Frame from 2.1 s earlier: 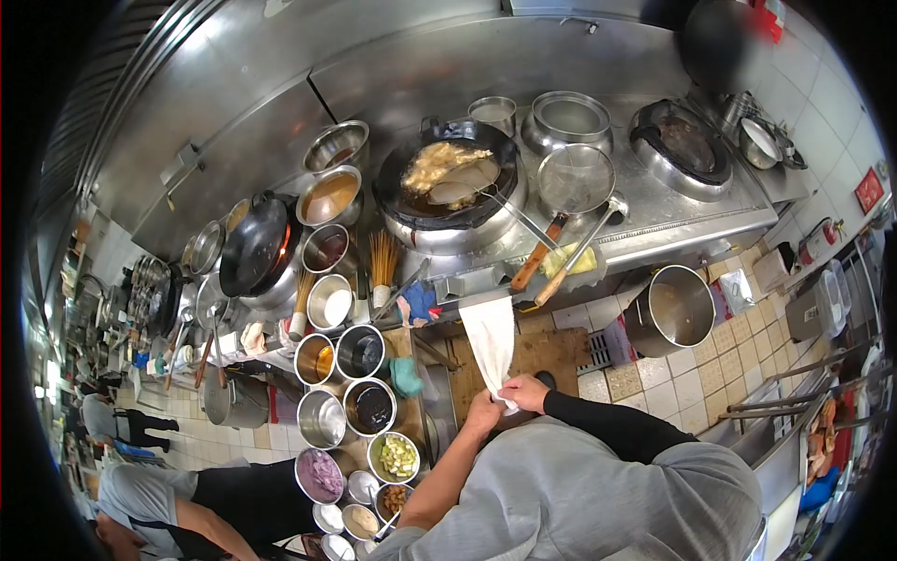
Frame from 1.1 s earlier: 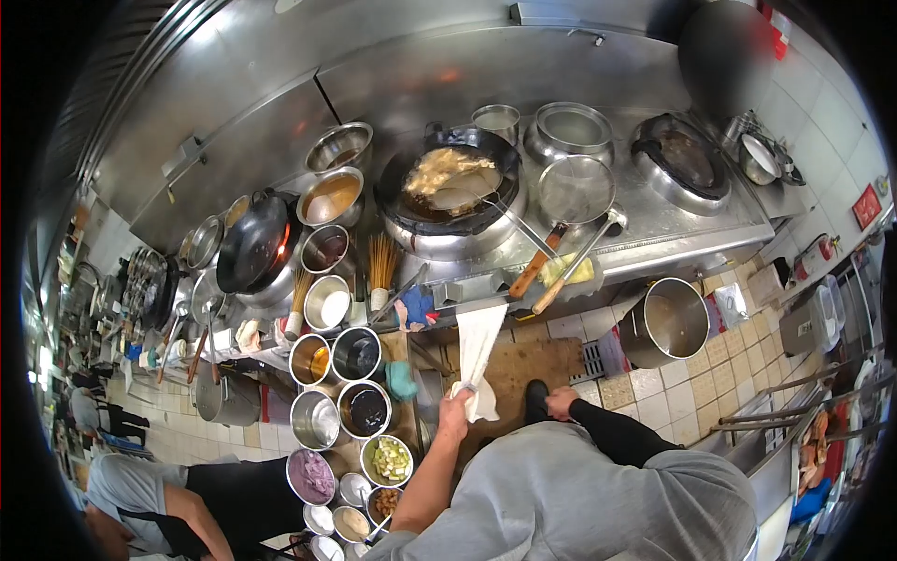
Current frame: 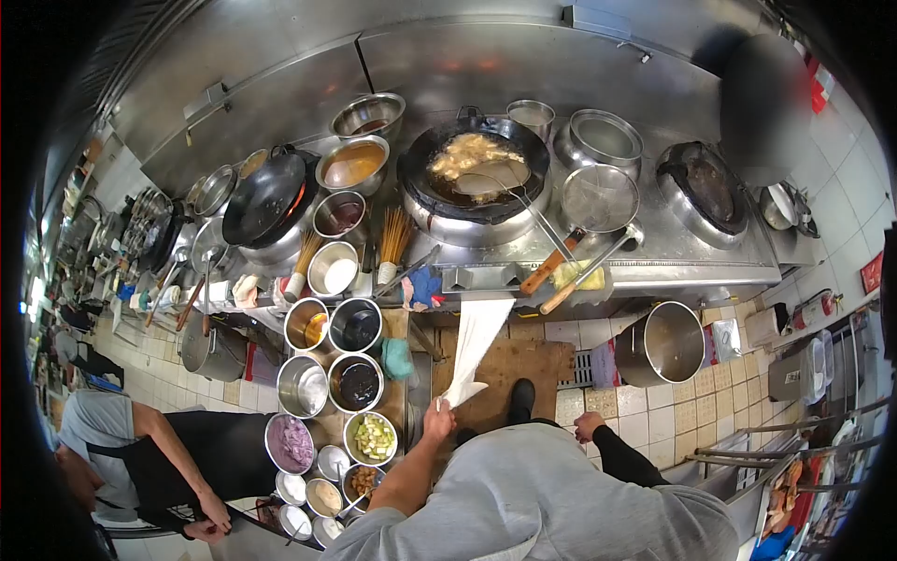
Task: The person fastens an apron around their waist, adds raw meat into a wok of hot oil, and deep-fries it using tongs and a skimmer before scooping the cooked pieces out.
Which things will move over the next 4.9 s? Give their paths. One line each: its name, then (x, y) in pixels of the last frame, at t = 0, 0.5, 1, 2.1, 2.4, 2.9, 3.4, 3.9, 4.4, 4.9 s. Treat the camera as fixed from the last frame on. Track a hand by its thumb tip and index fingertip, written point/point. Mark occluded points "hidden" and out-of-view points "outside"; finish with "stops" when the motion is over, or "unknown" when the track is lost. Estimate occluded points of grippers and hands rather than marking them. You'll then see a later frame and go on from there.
left hand: (446, 400)/(448, 402) (449, 407)/(447, 406) (447, 402)/(443, 407) (445, 418)/(444, 414) stops

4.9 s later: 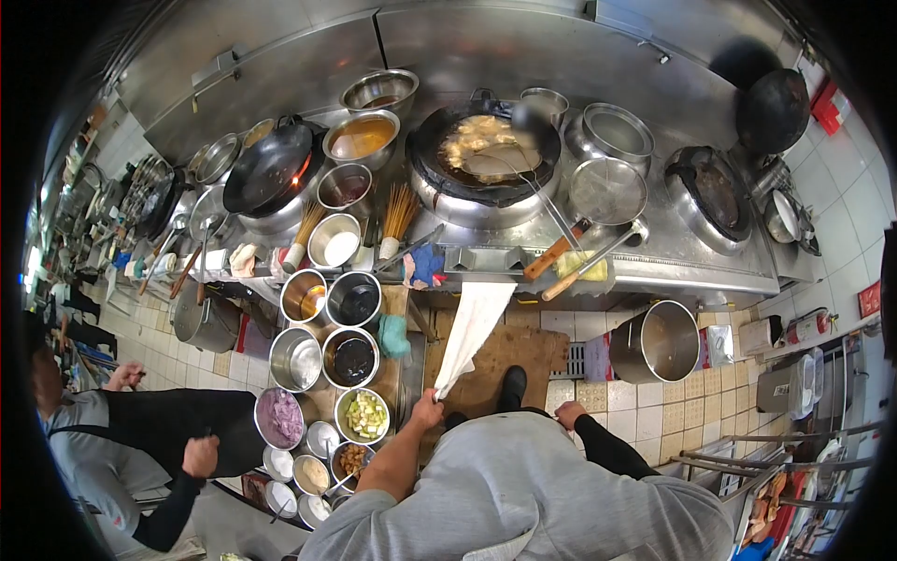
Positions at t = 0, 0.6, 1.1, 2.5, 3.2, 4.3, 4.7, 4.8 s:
white towel: (474, 327) (474, 328) (476, 327) (491, 318) (492, 310) (477, 319) (490, 293) (490, 293)
metal-handled mesh skimmer: (502, 161) (502, 161) (502, 161) (502, 161) (502, 161) (501, 151) (503, 132) (508, 129)
left hand: (441, 405)/(437, 395) (445, 404)/(439, 396) (444, 401)/(445, 397) (522, 369)/(515, 366) (543, 315)/(541, 311) (447, 379)/(443, 379) (444, 443)/(441, 440) (449, 433)/(445, 430)
right hand: (557, 424)/(561, 420) (554, 421)/(555, 419) (553, 420)/(554, 419) (573, 424)/(573, 423) (635, 319)/(634, 322) (575, 204)/(571, 187) (605, 143)/(594, 134) (610, 143)/(599, 136)

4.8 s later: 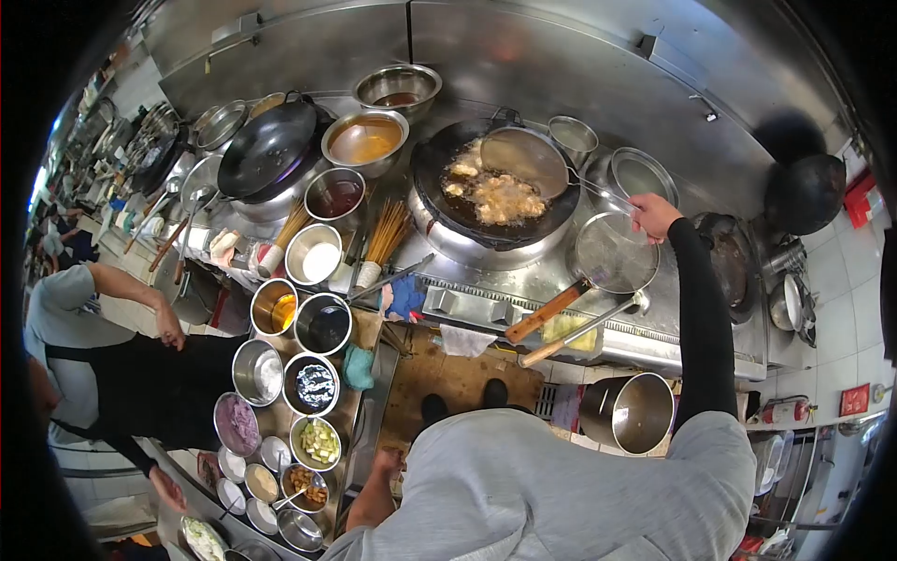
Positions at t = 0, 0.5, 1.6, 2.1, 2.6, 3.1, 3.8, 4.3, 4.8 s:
metal-handled mesh skimmer: (526, 164) (504, 186) (485, 187) (497, 184) (488, 192) (479, 187) (599, 180) (640, 249) (658, 230)
left hand: (401, 465)/(398, 460) (414, 437)/(415, 439) (415, 431)/(414, 430) (412, 428)/(413, 430) (412, 427)/(413, 430) (415, 435)/(413, 429) (417, 421)/(414, 420) (418, 416)/(413, 415) (448, 384)/(448, 386)
right hand: (636, 218)/(625, 204) (612, 242)/(608, 243) (580, 253)/(567, 239) (594, 253)/(583, 234) (587, 259)/(573, 244) (569, 265)/(556, 248) (651, 306)/(645, 289) (655, 342)/(661, 331) (668, 342)/(677, 320)

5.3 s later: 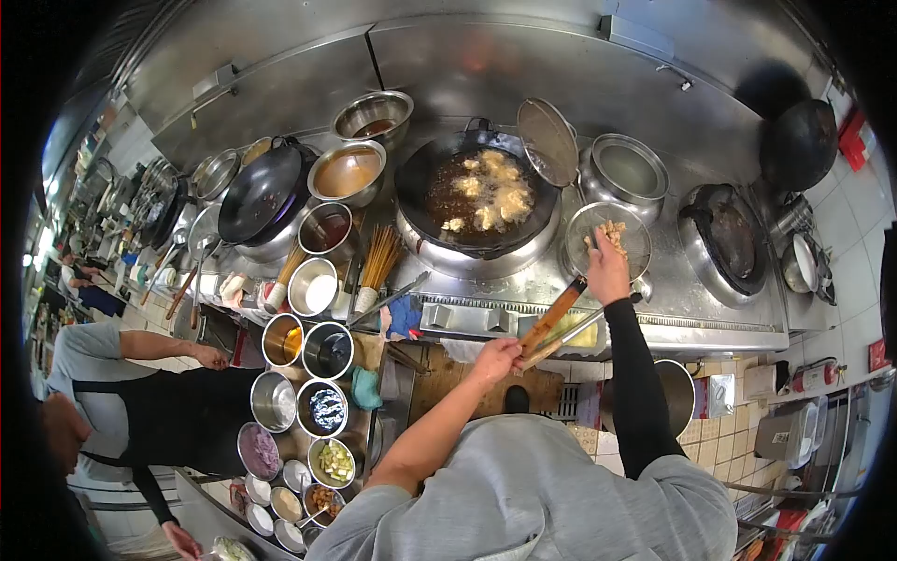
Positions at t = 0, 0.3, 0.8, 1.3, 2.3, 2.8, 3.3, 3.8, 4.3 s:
metal-handled mesh skimmer: (548, 143) (520, 173) (472, 175) (454, 177) (553, 132) (623, 147) (646, 185) (705, 259) (741, 560)
wooden-handled mesh strainer: (607, 243) (599, 245) (595, 245) (597, 244) (617, 233) (625, 234) (638, 234) (616, 253) (718, 465)
left hand: (520, 347)/(522, 346) (548, 371)/(547, 365) (549, 368)/(551, 366) (548, 370)/(551, 373) (558, 356)/(560, 362) (575, 340)/(582, 345) (579, 350)/(582, 349) (543, 348)/(548, 347) (563, 508)/(571, 507)
right hand: (595, 252)/(600, 229) (557, 259)/(560, 241) (529, 265)/(529, 247) (532, 280)/(528, 254) (609, 254)/(610, 235) (649, 244)/(650, 232) (651, 310)/(653, 304) (619, 368)/(621, 363) outside

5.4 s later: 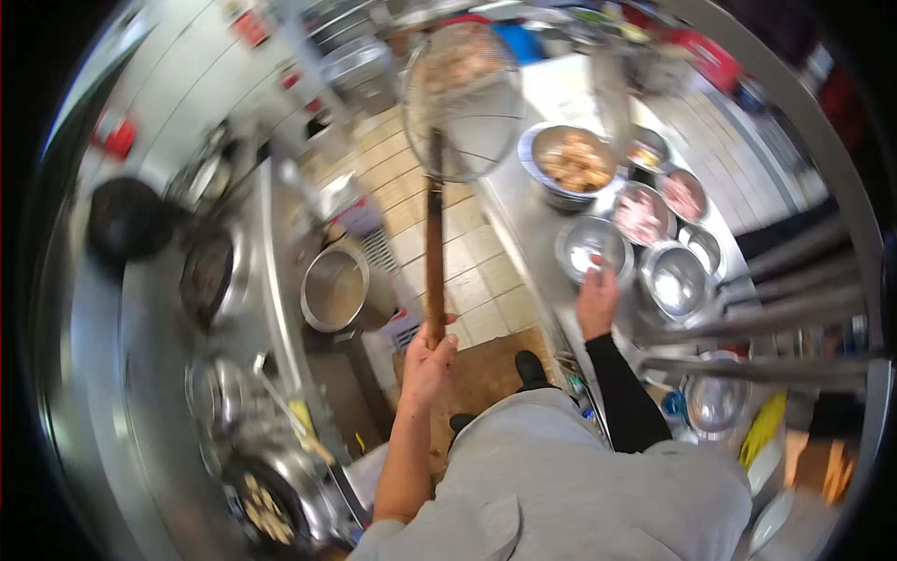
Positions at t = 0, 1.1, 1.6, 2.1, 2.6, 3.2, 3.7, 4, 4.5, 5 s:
metal-handled mesh skimmer: (610, 98) (188, 426) (227, 477) (267, 505) (253, 508) (253, 490) (257, 514) (252, 510) (220, 470) (248, 415)
wooden-handled mesh strainer: (461, 102) (237, 430) (240, 425) (239, 432) (239, 428) (239, 428) (239, 428) (239, 428) (239, 428) (239, 420)
left hand: (454, 338)/(453, 321) (291, 460)/(288, 458) (298, 451)/(303, 445) (309, 467)/(314, 458) (324, 490)/(325, 483) (320, 491)/(322, 484) (322, 495)/(324, 489) (325, 495)/(326, 489) (324, 477)/(327, 471) (308, 453)/(319, 450)
right hand: (590, 270)/(592, 261) (243, 453)/(245, 450) (235, 462)/(225, 460) (242, 490)/(247, 488) (256, 503)/(256, 495) (235, 472)/(237, 467) (249, 493)/(251, 490) (253, 494)/(253, 489) (232, 454)/(232, 448) (279, 414)/(280, 405)

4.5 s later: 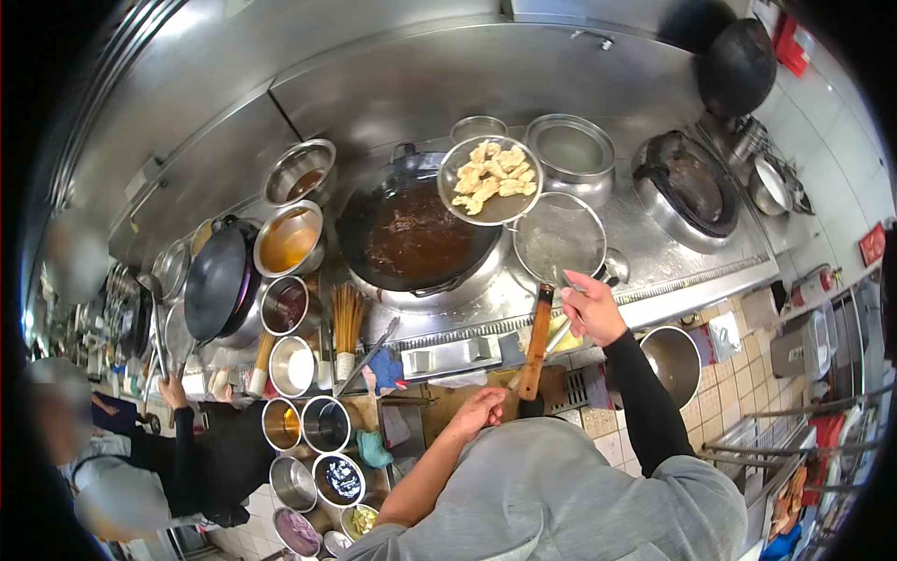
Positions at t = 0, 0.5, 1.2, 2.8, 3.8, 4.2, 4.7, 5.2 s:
metal-handled mesh skimmer: (491, 181) (561, 244) stops
long metal tongs: (366, 358) (366, 358) (366, 358) (366, 358) (449, 355) (511, 351) outside outside
left hand: (502, 396)/(506, 395) (539, 388)/(539, 399) (541, 386)/(542, 398) (453, 389)/(445, 386) (360, 375)/(355, 370) (492, 442)/(483, 436) outside outside
right hand: (566, 294)/(563, 275) (591, 351)/(593, 338) (600, 339)/(587, 349) (591, 451)/(590, 454) (561, 514)/(561, 515) (595, 548)/(582, 541) outside outside

